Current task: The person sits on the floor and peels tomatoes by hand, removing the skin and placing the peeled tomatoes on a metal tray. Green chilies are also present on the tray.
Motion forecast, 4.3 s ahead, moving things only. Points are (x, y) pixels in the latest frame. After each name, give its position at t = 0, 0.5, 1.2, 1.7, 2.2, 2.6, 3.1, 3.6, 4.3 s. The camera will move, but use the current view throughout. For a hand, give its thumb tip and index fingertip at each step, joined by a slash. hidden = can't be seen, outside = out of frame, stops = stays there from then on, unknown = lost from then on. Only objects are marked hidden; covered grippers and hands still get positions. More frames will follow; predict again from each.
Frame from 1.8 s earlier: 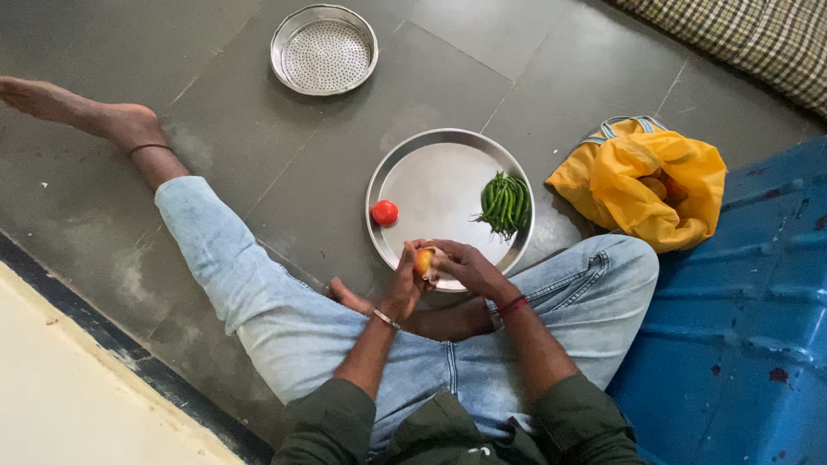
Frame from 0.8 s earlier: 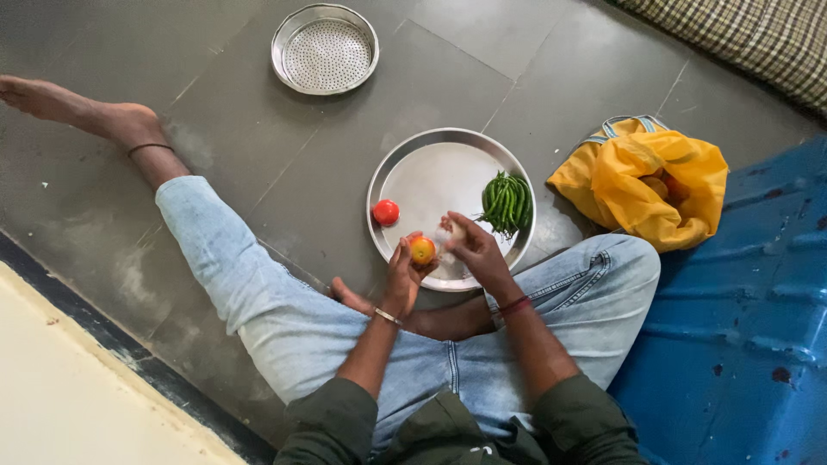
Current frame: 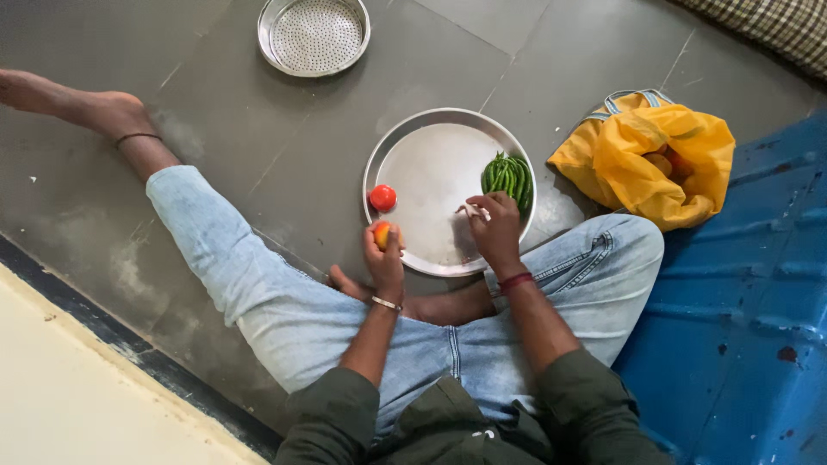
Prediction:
orange-red tomato: (382, 235) (371, 240) (372, 238) (374, 240) (373, 241) (355, 237) (359, 237) stops
small beige cloth with red stripes: (476, 212) (417, 233) (451, 242) (442, 247) (420, 254) (419, 252) (416, 251) (418, 280) (471, 245)
left hand: (393, 226)/(387, 224) (370, 229)/(369, 228) (370, 228)/(372, 230) (368, 228)/(371, 229) (366, 229)/(369, 230) (346, 225)/(349, 226) (352, 227)/(353, 225) (353, 228)/(355, 225) (357, 227)/(360, 226)
right hand: (474, 214)/(473, 204) (415, 258)/(417, 248) (451, 259)/(456, 253) (448, 260)/(449, 258) (415, 255)/(421, 251) (428, 240)/(419, 238) (414, 254)/(416, 250) (431, 267)/(415, 262) (466, 247)/(477, 240)

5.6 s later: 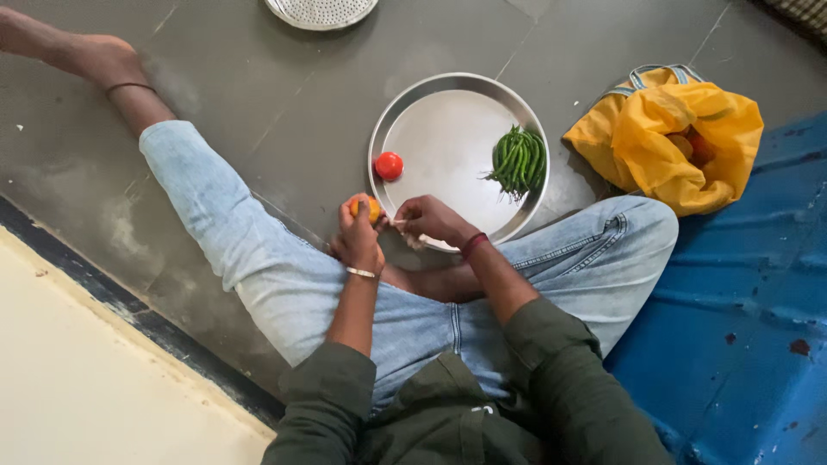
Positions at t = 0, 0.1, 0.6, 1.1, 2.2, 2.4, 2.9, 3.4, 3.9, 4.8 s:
orange-red tomato: (364, 209) (353, 206) (370, 205) (440, 212) (419, 209) (421, 228) (418, 223) (420, 228) (417, 227) (423, 239)
small beige cloth with red stripes: (408, 234) (402, 255) (478, 205) (464, 200) (473, 177) (442, 203) (446, 204) (447, 199) (458, 192) (445, 203)
left hand: (361, 198)/(362, 196) (349, 195)/(348, 194) (382, 196)/(370, 192) (431, 208)/(438, 196) (397, 195)/(429, 205) (408, 195)/(423, 201) (418, 203)/(423, 190) (427, 211)/(431, 196) (421, 207)/(422, 193) (434, 210)/(436, 207)
right hand: (396, 230)/(397, 228) (398, 247)/(394, 247) (475, 194)/(472, 187) (466, 194)/(461, 187) (475, 185)/(474, 179) (448, 217)/(447, 211) (468, 200)/(462, 190) (469, 185)/(457, 173) (465, 195)/(467, 162) (455, 204)/(460, 167)

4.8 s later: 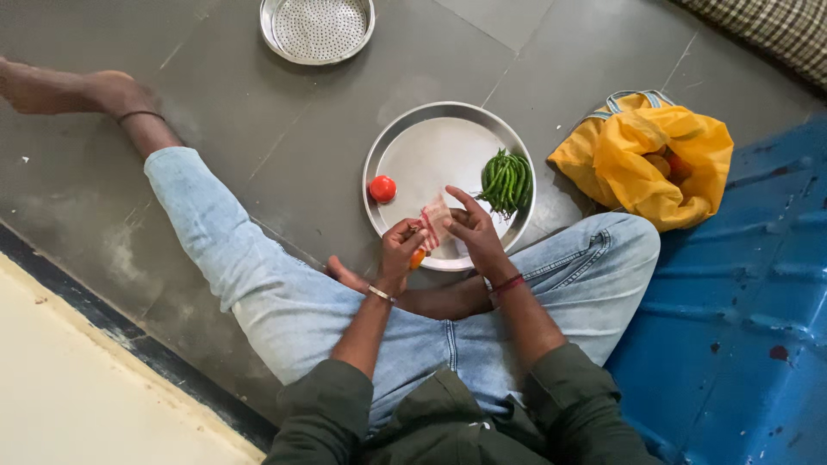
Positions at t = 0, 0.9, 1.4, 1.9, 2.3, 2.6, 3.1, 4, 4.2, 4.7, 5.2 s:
orange-red tomato: (415, 257) (410, 257) (409, 257) (409, 255) (388, 236) (406, 243) (409, 252) (411, 255) (413, 257) (417, 265) (402, 253)
small beige cloth with red stripes: (435, 222) (437, 233) (434, 236) (433, 232) (443, 227) (438, 241) (435, 231) (436, 233) (439, 235) (436, 246) (447, 222)
left hand: (425, 230)/(427, 227) (419, 228)/(425, 222) (418, 229)/(425, 220) (417, 228)/(425, 221) (408, 220)/(401, 209) (429, 237)/(429, 230) (420, 229)/(425, 221) (427, 230)/(427, 226) (430, 235)/(428, 224) (436, 241)/(436, 242) (406, 221)/(407, 221)
right hand: (445, 223)/(448, 188) (452, 222)/(446, 215) (452, 235)/(440, 231) (450, 223)/(451, 210) (450, 223)/(450, 204) (442, 233)/(441, 205) (443, 229)/(442, 204) (440, 227)/(435, 211) (443, 223)/(439, 211) (441, 234)/(434, 227) (455, 215)/(454, 209)

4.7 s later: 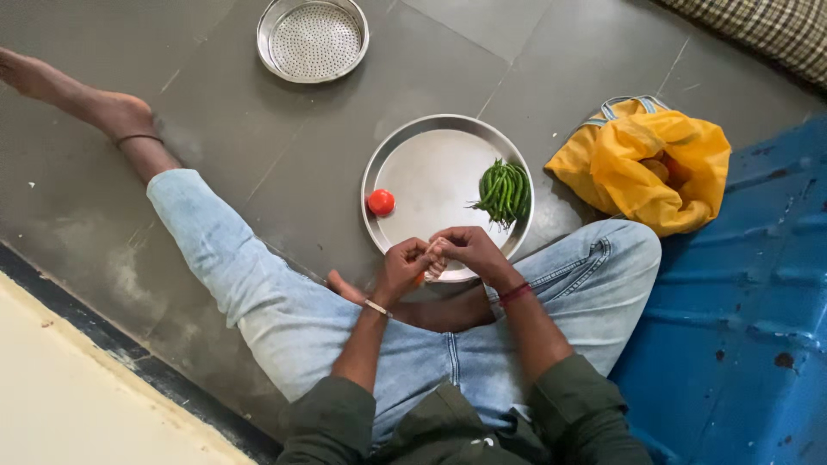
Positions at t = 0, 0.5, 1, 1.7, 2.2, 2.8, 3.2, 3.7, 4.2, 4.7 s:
orange-red tomato: (417, 278) (403, 266) (425, 278) (423, 274) (424, 277) (422, 278) (422, 278) (419, 276) (418, 271) (417, 270)
small beige cloth with red stripes: (435, 258) (446, 234) (440, 233) (436, 237) stops
left hand: (435, 254)/(435, 254) (405, 234)/(406, 234) (439, 251)/(442, 241) (437, 252)/(431, 252) (438, 255)/(436, 234) (438, 257)/(435, 231) (436, 259)/(436, 233) (434, 250)/(435, 242) (428, 241)/(430, 250) (427, 244)/(428, 243)
right hand: (439, 246)/(432, 240) (453, 226)/(453, 220) (452, 230)/(450, 225) (451, 226)/(441, 225) (442, 233)/(447, 226) (451, 225)/(447, 216) (450, 231)/(451, 213) (451, 228)/(447, 220) (444, 230)/(442, 222) (443, 233)/(437, 225)

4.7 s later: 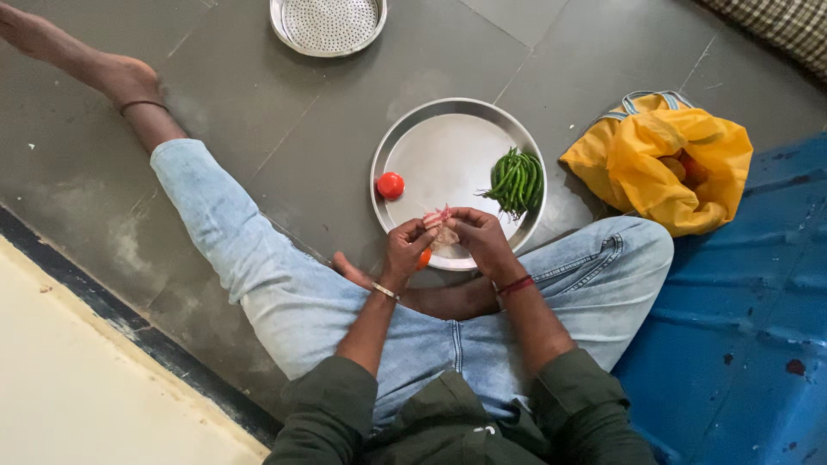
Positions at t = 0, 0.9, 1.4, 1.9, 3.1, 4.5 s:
orange-red tomato: (423, 257) (421, 254) (425, 258) (421, 256) (411, 245) (436, 230)
left hand: (434, 232)/(435, 231) (428, 233)/(439, 225) (431, 234)/(445, 228) (424, 230)/(437, 222) (400, 214)/(413, 215) (446, 240)/(425, 211)
right hand: (451, 221)/(445, 213) (455, 223)/(452, 223) (458, 223)/(462, 228) (461, 221)/(459, 218) (452, 224)/(450, 211) (452, 226)/(445, 216)

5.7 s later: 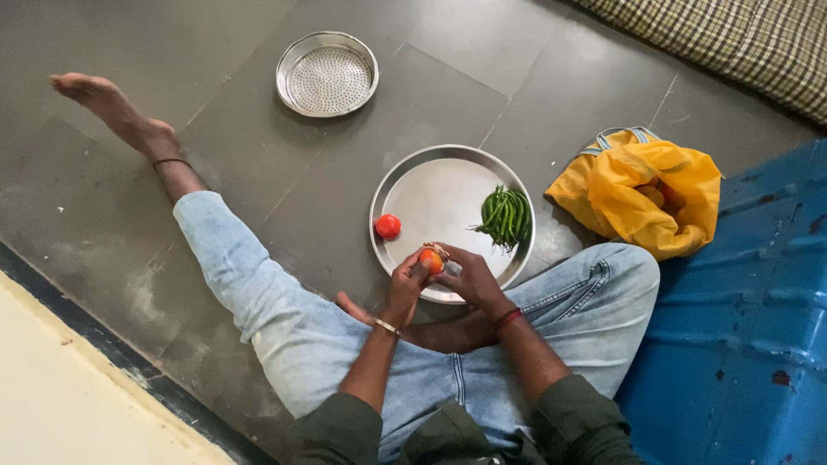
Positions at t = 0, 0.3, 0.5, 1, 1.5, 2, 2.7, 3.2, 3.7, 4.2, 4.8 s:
left hand: (426, 259)/(433, 247) (420, 257)/(421, 248) (419, 258)/(425, 247) (427, 264)/(418, 244) (425, 264)/(416, 247) (425, 264)/(421, 248) (419, 260)/(414, 248) (420, 261)/(415, 245) (416, 254)/(425, 254) stops

